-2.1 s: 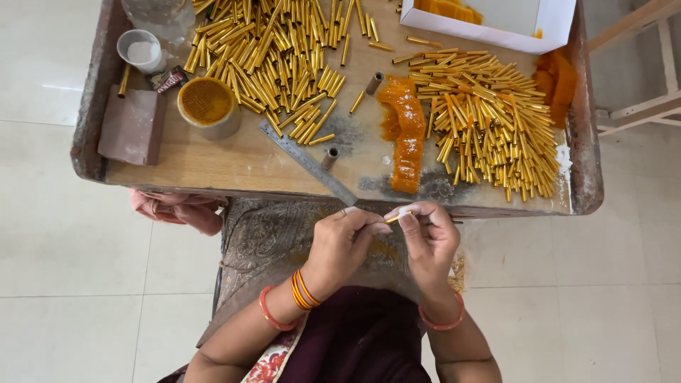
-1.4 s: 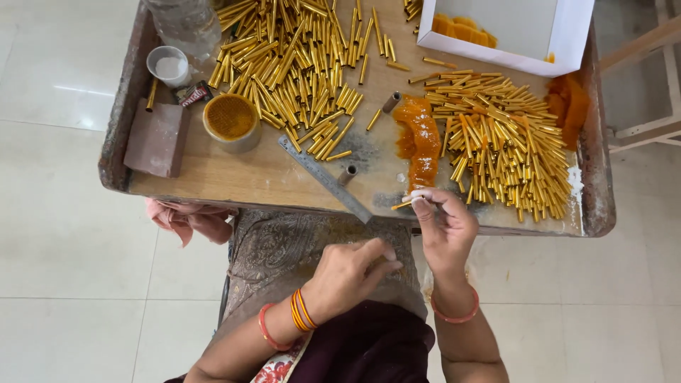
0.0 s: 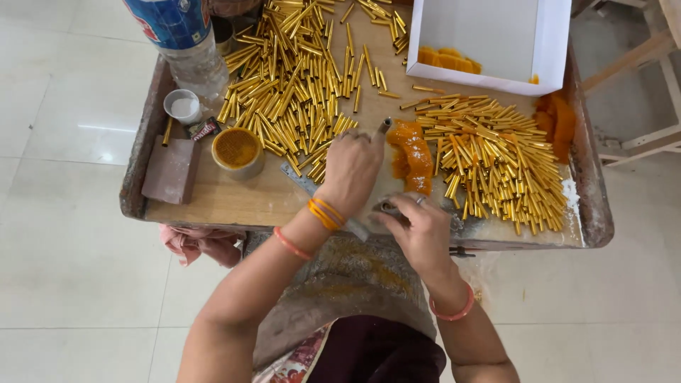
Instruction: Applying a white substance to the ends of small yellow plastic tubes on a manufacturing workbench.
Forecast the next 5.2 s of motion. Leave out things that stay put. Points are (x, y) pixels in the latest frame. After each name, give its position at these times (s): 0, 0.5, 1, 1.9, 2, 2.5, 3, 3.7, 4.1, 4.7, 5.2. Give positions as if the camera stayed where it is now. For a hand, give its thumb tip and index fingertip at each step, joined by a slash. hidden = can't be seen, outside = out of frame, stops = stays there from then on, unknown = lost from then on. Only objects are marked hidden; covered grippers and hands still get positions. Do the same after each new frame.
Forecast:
small gold tube: hidden hidden (399, 217) (406, 227) (396, 257) (420, 264) (396, 269) (385, 275) (382, 262) (376, 248) (372, 240)
left hand: (368, 159)/(373, 147) (352, 185)/(346, 171) (369, 260)/(388, 268) (389, 253)/(410, 267) (391, 241)/(406, 247) (405, 280)/(398, 259) (390, 278)/(393, 263) (376, 264)/(375, 264) (348, 244)/(355, 238) (351, 248)/(336, 225) (351, 245)/(336, 223)
right hand: (376, 218)/(388, 200) (379, 211)/(393, 196) (375, 215)/(391, 197) (411, 220)/(413, 211) (410, 245)/(409, 241) (435, 262)/(434, 255) (418, 277)/(423, 274) (388, 284)/(387, 266) (387, 273)/(384, 260) (381, 259)/(382, 243) (378, 252)/(376, 237)

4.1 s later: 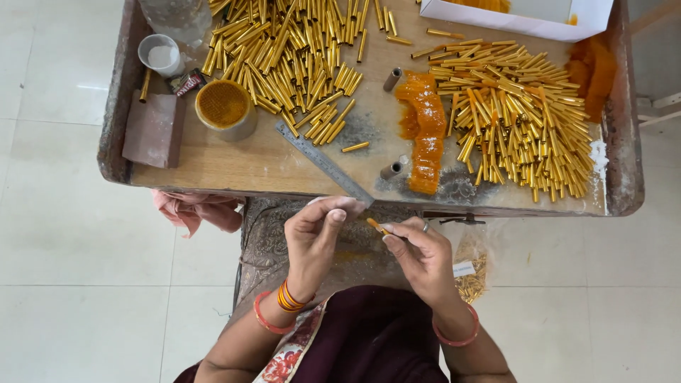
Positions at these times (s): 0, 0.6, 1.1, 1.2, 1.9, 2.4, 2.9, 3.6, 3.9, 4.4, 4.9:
small gold tube: (381, 229) (376, 214) (371, 206) (370, 205) (371, 205) hidden hidden hidden hidden hidden hidden
small gold tube: (355, 147) (355, 147) (355, 147) (355, 147) (355, 147) (364, 140) (420, 218) (426, 229) (408, 225) (404, 205) (392, 236)
left hand: (343, 210)/(352, 203) (349, 213)/(330, 189) (349, 210)/(330, 186) (349, 210)/(330, 188) (357, 220)/(370, 197) (361, 148)/(362, 130) (408, 223)/(420, 201) (415, 236)/(429, 203) (399, 243)/(409, 234) (396, 224)/(402, 211) (391, 220)/(401, 224)
right hand: (387, 241)/(384, 226) (380, 226)/(382, 209) (378, 218)/(376, 202) (378, 218)/(376, 202) (378, 217)/(377, 202) (516, 113)/(538, 99) (439, 162)/(440, 152) (439, 166)/(447, 159) (443, 166)/(448, 159) (412, 237)/(418, 232) (398, 231)/(404, 218)

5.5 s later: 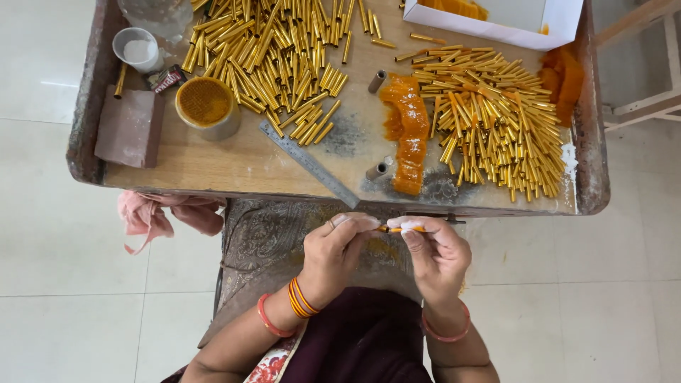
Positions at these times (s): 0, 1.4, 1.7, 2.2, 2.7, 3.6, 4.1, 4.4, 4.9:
small gold tube: (387, 229) (382, 221) (399, 211) (412, 209) (411, 218) (408, 231) (395, 233) (373, 216) (368, 216)
left hand: (368, 229)/(372, 222) (370, 225)/(364, 220) (372, 228)/(366, 209) (378, 232)/(372, 212) (388, 231)/(392, 202) (403, 235)/(405, 193) (391, 239)/(397, 224) (367, 222)/(363, 189) (371, 228)/(369, 199)
right hand: (408, 228)/(406, 223) (382, 224)/(384, 211) (398, 209)/(402, 200) (422, 206)/(422, 199) (404, 222)/(411, 217) (422, 176)/(423, 167) (423, 176)/(428, 170) (403, 219)/(407, 211) (377, 260)/(390, 232)

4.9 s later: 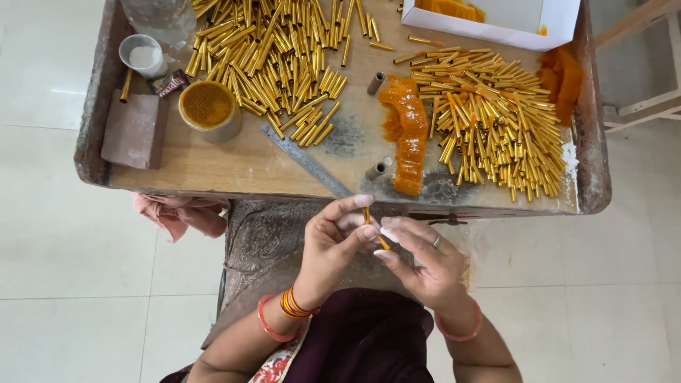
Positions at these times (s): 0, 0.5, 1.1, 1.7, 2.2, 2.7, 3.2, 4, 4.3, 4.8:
small gold tube: (367, 216) (383, 234) (386, 226) (373, 220) (370, 220) (385, 227) (377, 230) (378, 242) (379, 247) (423, 232)
left hand: (369, 227)/(367, 198) (373, 241)/(378, 230) (386, 231)/(387, 218) (367, 216)/(359, 201) (364, 216)/(356, 202) (384, 230)/(376, 215) (367, 225)/(362, 219) (389, 231)/(409, 235) (400, 226)/(417, 229) (404, 245)/(400, 234)
right hand: (375, 257)/(388, 230) (409, 247)/(409, 244) (414, 208)/(405, 205) (420, 227)/(417, 222) (386, 242)/(397, 240) (449, 286)/(460, 210) (396, 253)/(405, 218) (434, 183)/(448, 179) (395, 243)/(396, 238) (435, 231)/(430, 225)

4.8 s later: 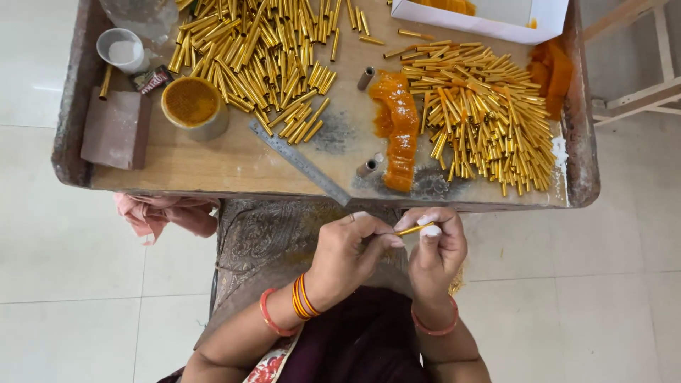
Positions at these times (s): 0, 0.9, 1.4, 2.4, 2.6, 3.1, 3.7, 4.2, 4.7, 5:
small gold tube: (414, 229) (397, 189) (393, 161) (383, 181) (382, 180) (383, 184) (384, 180) (382, 208) (378, 240) (410, 230)
small gold tube: (313, 131) (313, 131) (313, 131) (331, 149) (339, 151) (337, 157) stops
left hand: (395, 242)/(391, 231) (286, 175)/(275, 167) (272, 165)/(259, 151) (325, 152)/(327, 143) (333, 158)/(332, 149) (333, 159)/(329, 153) (352, 234)/(371, 243) (359, 239)/(381, 249) (388, 227)/(402, 223) (385, 248)/(375, 224)
right hand: (426, 227)/(421, 221) (371, 186)/(384, 178) (387, 162)/(398, 153) (362, 179)/(378, 162) (362, 180)/(378, 162) (361, 179)/(376, 163) (357, 182)/(374, 164) (366, 178)/(379, 154) (385, 236)/(387, 229) (426, 227)/(423, 223)

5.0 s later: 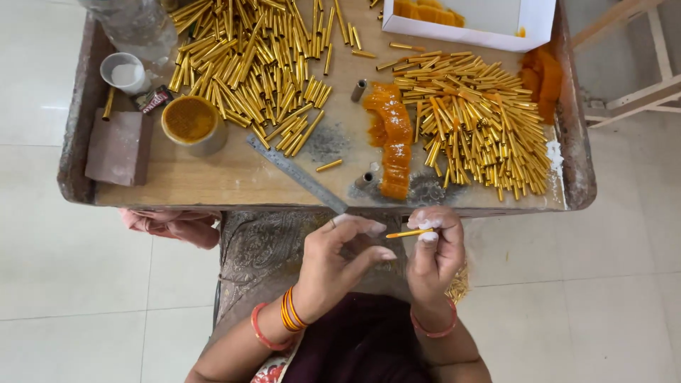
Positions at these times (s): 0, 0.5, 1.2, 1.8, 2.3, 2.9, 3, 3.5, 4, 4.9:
small gold tube: (412, 233) (392, 236) (370, 242) (356, 226) (356, 212) (354, 212) (354, 213) (378, 202) hidden hidden
small gold tube: (329, 165) (329, 165) (329, 165) (329, 165) (329, 165) (329, 165) (329, 165) (329, 165) (370, 175) (409, 230)
left hand: (388, 251)/(377, 228) (377, 253)/(374, 224) (356, 234)/(356, 232) (303, 218)/(308, 209) (332, 217)/(314, 196) (334, 224)/(348, 203) (334, 225)/(349, 204) (326, 208)/(316, 191) (359, 182)/(368, 164) (403, 237)/(407, 196)
right hand: (427, 230)/(425, 225) (418, 238)/(420, 234) (372, 252)/(369, 235) (362, 236)/(360, 224) (363, 223)/(361, 206) (361, 223)/(358, 208) (361, 223)/(358, 208) (393, 205)/(393, 192) (417, 163)/(419, 154) (416, 166)/(420, 161)

